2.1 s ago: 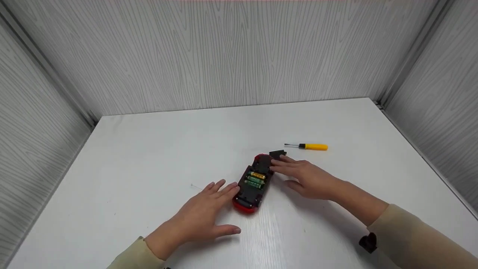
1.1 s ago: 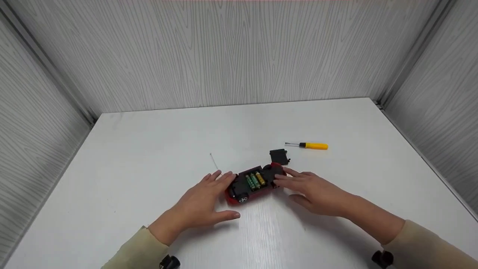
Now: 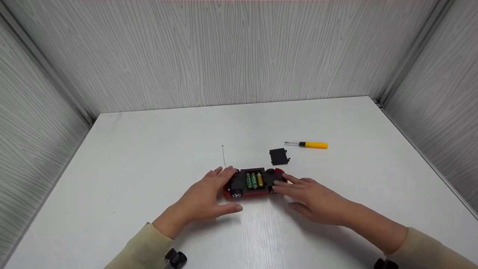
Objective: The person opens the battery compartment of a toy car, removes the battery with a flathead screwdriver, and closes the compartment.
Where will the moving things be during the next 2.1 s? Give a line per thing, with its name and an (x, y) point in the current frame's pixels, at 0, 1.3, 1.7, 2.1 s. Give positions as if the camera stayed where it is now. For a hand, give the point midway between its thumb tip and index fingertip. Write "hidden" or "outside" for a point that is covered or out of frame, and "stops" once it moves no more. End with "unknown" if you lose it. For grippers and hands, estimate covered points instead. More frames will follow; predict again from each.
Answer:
right hand: (278, 193) (260, 171) (256, 176) (256, 177)

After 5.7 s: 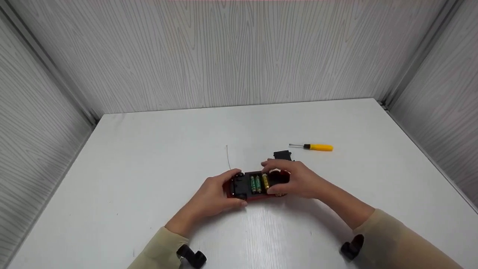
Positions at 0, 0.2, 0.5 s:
gold AA battery: hidden (270, 176) (288, 162)

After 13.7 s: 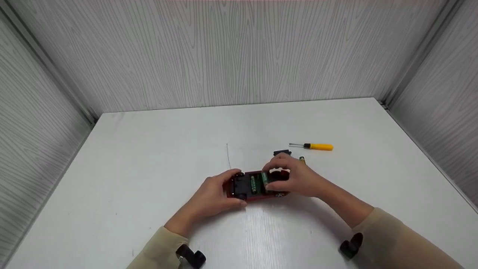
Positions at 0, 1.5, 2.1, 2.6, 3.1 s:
green AA battery: (264, 180) (314, 161) (312, 164) stops
right hand: (262, 176) (310, 158) (308, 162) (308, 160) (306, 155)

